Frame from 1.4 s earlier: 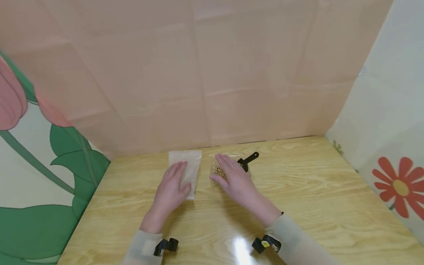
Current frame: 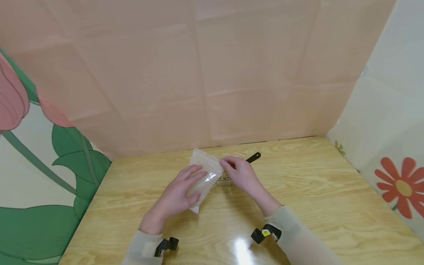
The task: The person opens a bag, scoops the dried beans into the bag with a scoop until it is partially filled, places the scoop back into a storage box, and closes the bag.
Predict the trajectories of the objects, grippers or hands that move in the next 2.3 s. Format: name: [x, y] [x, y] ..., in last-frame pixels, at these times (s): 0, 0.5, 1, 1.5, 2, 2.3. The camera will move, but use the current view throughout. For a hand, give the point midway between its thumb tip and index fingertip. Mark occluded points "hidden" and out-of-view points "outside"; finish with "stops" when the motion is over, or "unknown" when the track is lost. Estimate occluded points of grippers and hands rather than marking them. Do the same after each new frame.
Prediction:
left hand: [211, 183] [205, 180] [205, 169] [208, 163] [208, 166] [208, 167]
right hand: [228, 161] [226, 169] [223, 175] [221, 179] stops

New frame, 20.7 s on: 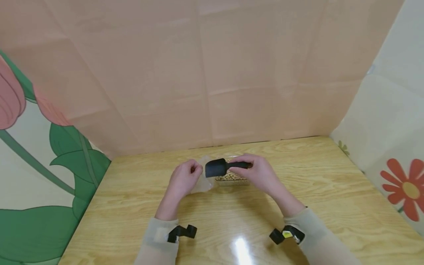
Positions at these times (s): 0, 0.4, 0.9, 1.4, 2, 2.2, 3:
black plastic scoop: [224, 166] [237, 159] [248, 157] [256, 156] [260, 154] [258, 155] [249, 160]
right hand: [238, 167] [251, 159] [262, 157] [270, 155] [272, 154] [270, 154] [260, 158]

